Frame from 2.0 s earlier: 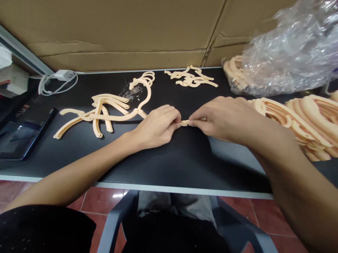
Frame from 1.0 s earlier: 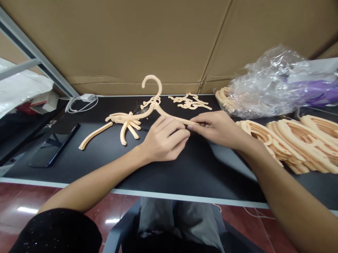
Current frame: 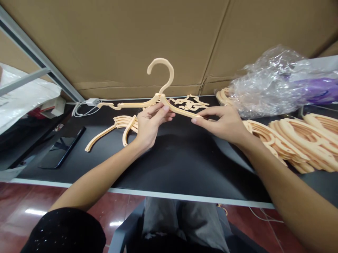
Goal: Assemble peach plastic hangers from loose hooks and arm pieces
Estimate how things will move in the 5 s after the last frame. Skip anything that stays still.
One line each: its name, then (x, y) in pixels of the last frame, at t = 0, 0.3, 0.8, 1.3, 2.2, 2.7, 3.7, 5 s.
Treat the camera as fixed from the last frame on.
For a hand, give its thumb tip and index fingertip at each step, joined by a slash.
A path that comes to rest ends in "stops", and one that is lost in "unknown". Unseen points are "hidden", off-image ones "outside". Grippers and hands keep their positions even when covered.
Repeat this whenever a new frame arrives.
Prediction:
peach folding hanger: (160, 97) (140, 88) (149, 94) (159, 98) (174, 93) (172, 96) (173, 129) (172, 137)
left hand: (172, 106)/(171, 104) (155, 94)/(155, 94) (162, 99)/(161, 101) (170, 106)/(169, 107) (135, 91)/(139, 90) (157, 105)/(152, 105) (163, 104)/(164, 103) (177, 127)/(182, 123)
right hand: (194, 118)/(194, 119) (201, 109)/(198, 111) (183, 120)/(194, 99) (183, 120)/(180, 112) (196, 107)/(198, 108) (198, 108)/(196, 103) (190, 116)/(189, 115) (187, 143)/(181, 109)

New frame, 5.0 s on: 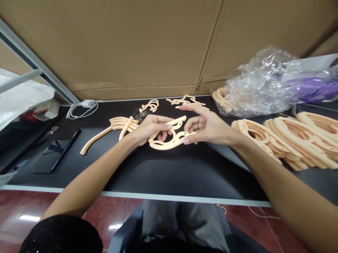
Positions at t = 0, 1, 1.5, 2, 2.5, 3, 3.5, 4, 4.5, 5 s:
peach folding hanger: (169, 138) (170, 138) (288, 139) (269, 138) (262, 141) stops
peach hanger hook: hidden hidden hidden hidden hidden hidden (143, 108) (131, 85) (145, 88) (165, 97)
peach hanger arm piece: (126, 128) (126, 128) (126, 128) (126, 128) (126, 128) (126, 128) (126, 128) (132, 136) (152, 124) (160, 131)
left hand: (174, 128)/(179, 123) (172, 120)/(175, 123) (173, 120)/(175, 125) (177, 125)/(176, 127) (156, 109)/(158, 111) (140, 110)/(143, 109) (142, 114)/(145, 111) (136, 101)/(131, 93) (152, 104)/(150, 98) (170, 117)/(168, 110)
right hand: (184, 144)/(177, 109) (184, 149)/(179, 131) (282, 147)/(310, 143) (261, 148)/(278, 141) (170, 123)/(168, 122) (144, 137)/(144, 138) (147, 135)/(141, 132) (150, 129)/(149, 132) (176, 124)/(172, 126) (166, 133)/(164, 137)

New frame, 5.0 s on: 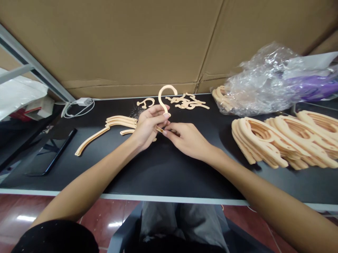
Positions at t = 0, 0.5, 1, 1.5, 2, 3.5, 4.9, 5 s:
peach hanger hook: (166, 95) (164, 98) (169, 106) (173, 111) (174, 116) (161, 93) (161, 95) (162, 96)
peach hanger arm piece: (161, 131) (173, 123) (177, 125) (177, 126) (180, 129) (175, 121) (151, 114) (152, 115)
peach hanger arm piece: (130, 131) (130, 131) (130, 131) (130, 131) (130, 131) (130, 131) (165, 134) (165, 135)
left hand: (171, 116)/(168, 109) (170, 116)/(166, 112) (173, 121)/(171, 120) (172, 123)/(171, 124) (173, 126)/(171, 132) (170, 115)/(167, 117) (164, 114)/(159, 114) (164, 116)/(159, 115)
right hand: (166, 132)/(164, 137) (173, 123)/(171, 128) (178, 124)/(174, 130) (179, 126)/(176, 131) (180, 128)/(178, 134) (177, 126)/(177, 131) (173, 138)/(162, 139) (171, 140)/(160, 141)

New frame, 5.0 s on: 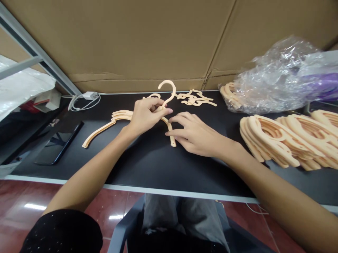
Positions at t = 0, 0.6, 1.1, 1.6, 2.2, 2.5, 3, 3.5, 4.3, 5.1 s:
peach hanger hook: (169, 90) (170, 92) (171, 96) (176, 100) (180, 98) (184, 101) (191, 110) (191, 111) (166, 82) (168, 87)
peach hanger arm piece: (170, 130) (176, 131) (185, 139) (200, 132) (195, 127) (195, 130) (199, 136) (205, 134) (186, 118) (184, 121)
left hand: (170, 111)/(165, 110) (167, 109)/(167, 112) (169, 113)/(169, 115) (172, 115)/(172, 117) (178, 117)/(179, 118) (178, 120)/(181, 123) (181, 127)/(183, 133) (184, 128)/(182, 134) (167, 102)/(168, 103) (169, 107)/(169, 107)
right hand: (177, 136)/(166, 136) (176, 132)/(174, 134) (183, 127)/(182, 132) (186, 123)/(188, 128) (183, 120)/(184, 128) (186, 124)/(188, 133) (187, 130)/(192, 140) (185, 131)/(185, 136) (200, 107)/(195, 103) (200, 105)/(196, 109)

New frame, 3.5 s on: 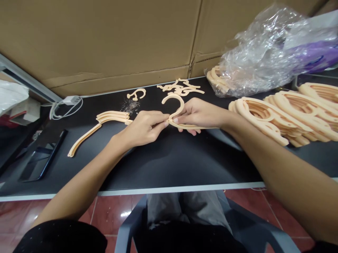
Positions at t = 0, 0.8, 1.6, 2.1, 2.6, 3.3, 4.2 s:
peach hanger hook: (175, 104) (142, 75) (147, 81) (130, 72) (119, 75) (113, 92) (115, 108)
peach hanger arm piece: (190, 126) (170, 112) (169, 115) (161, 103) (158, 106) (154, 110) (158, 118)
small notched peach hanger tip: hidden (185, 94) (183, 96) (181, 91) (180, 97) (188, 99) (173, 114)
left hand: (169, 123)/(169, 129) (147, 98)/(149, 98) (150, 103)/(152, 103) (143, 95)/(143, 94) (151, 103)/(149, 98) (159, 109)/(162, 109) (161, 118)/(161, 118)
right hand: (171, 125)/(172, 131) (186, 98)/(181, 95) (186, 95)/(183, 100) (176, 84)/(178, 103) (166, 106)/(173, 112) (176, 84)/(175, 104) (171, 113)/(175, 116)

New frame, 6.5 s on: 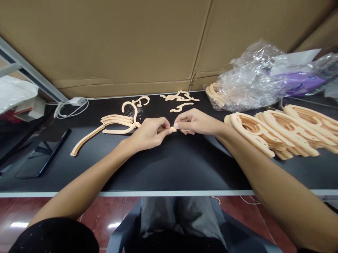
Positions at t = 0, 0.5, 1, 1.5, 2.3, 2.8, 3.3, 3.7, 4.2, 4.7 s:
peach hanger hook: (131, 109) (131, 110) (131, 111) (130, 111) (132, 108) (131, 107) (130, 105) (127, 106) (144, 60) (128, 62)
peach hanger arm piece: (119, 131) (121, 128) (121, 129) (121, 128) (122, 130) (122, 130) (119, 133) (117, 134) (119, 95) (85, 109)
peach hanger arm piece: (156, 129) (155, 130) (155, 130) (155, 131) (155, 130) (156, 130) (153, 127) (153, 126) (159, 103) (153, 108)
small notched peach hanger tip: (175, 129) (175, 130) (175, 130) (177, 131) (177, 130) (177, 131) (184, 126) (183, 122) (187, 112) (179, 114)
left hand: (171, 130)/(168, 131) (170, 131)/(168, 133) (171, 132)/(168, 135) (171, 132)/(169, 135) (170, 132)/(169, 133) (170, 132)/(170, 132) (170, 127)/(170, 128) (168, 126)/(169, 126) (158, 107)/(155, 113) (129, 82)/(132, 74)
right hand: (173, 127)/(177, 131) (175, 127)/(177, 132) (175, 128)/(178, 132) (177, 129)/(180, 133) (179, 128)/(178, 131) (180, 129)/(178, 133) (181, 130)/(176, 125) (182, 127)/(181, 125) (182, 119)/(188, 118) (180, 121)/(179, 113)

